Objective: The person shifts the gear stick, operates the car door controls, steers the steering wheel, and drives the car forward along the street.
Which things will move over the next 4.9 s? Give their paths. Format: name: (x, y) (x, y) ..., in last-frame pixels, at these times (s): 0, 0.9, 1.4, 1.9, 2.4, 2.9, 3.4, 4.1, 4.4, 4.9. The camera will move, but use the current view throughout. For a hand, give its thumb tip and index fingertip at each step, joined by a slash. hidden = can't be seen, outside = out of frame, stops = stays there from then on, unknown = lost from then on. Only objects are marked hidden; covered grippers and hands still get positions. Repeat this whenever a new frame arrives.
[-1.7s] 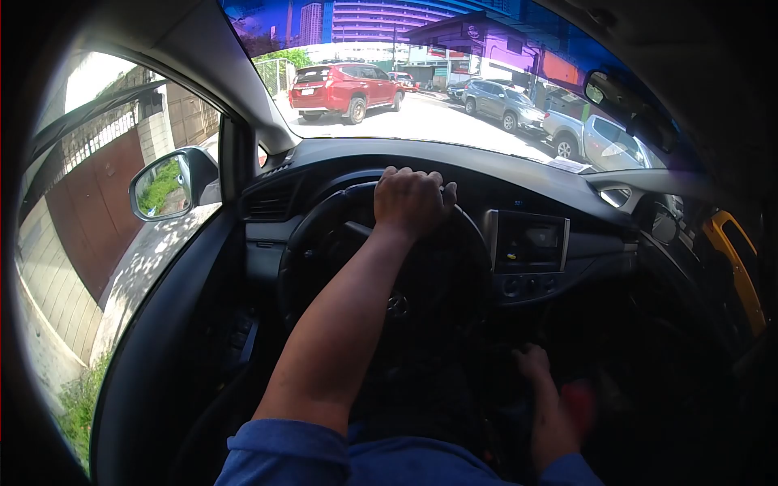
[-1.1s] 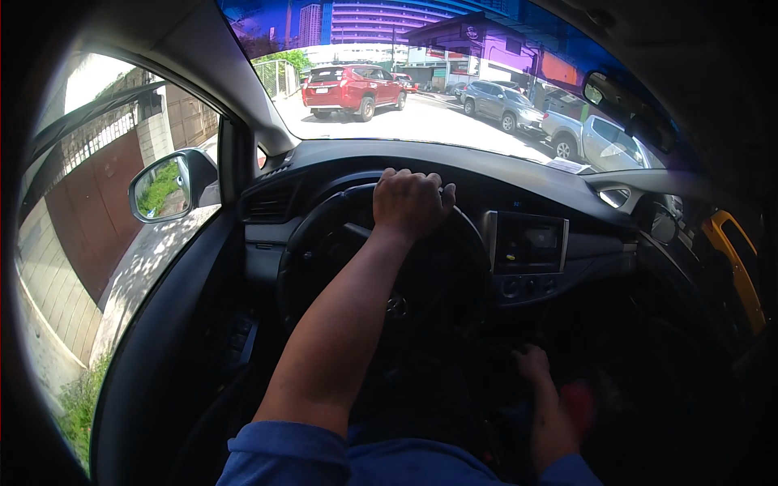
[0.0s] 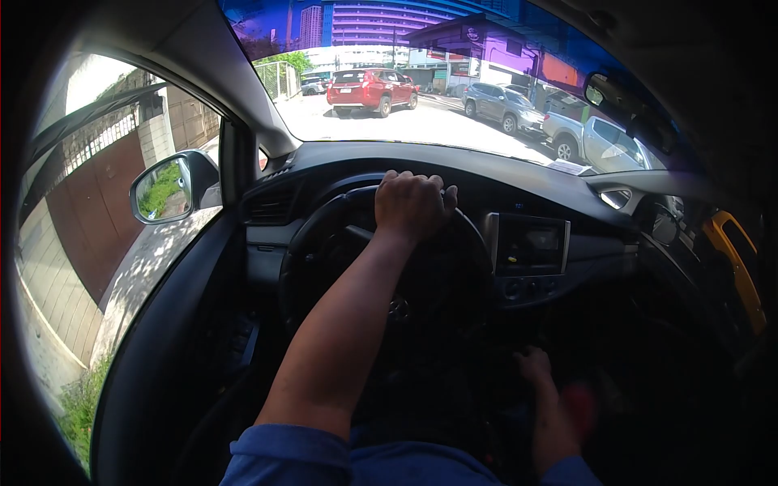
black gear stick: (523, 360) (522, 360) (523, 360) (523, 359) (523, 359) (527, 358) (507, 365) (512, 343) stops

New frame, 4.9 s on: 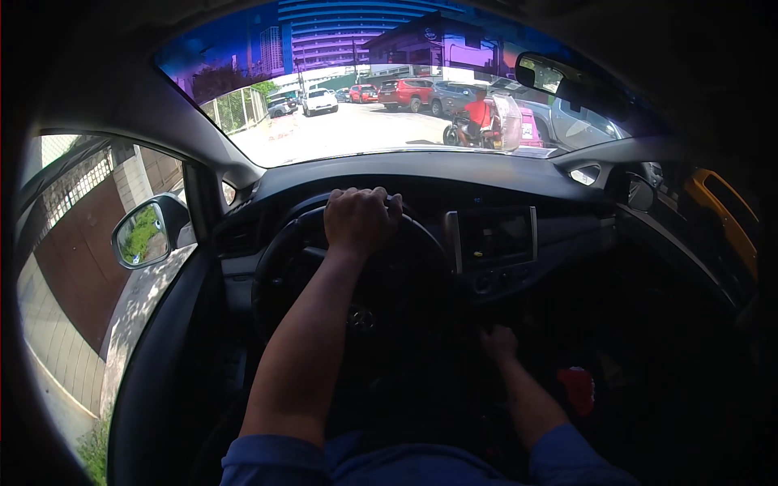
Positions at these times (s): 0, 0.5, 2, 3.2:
left hand: (396, 197)/(379, 205) (401, 200)/(385, 206) (446, 228)/(426, 230) (460, 261)/(454, 268)
right hand: (478, 327)/(491, 328) (478, 328)/(493, 329) (578, 481)/outside (425, 451)/(316, 384)

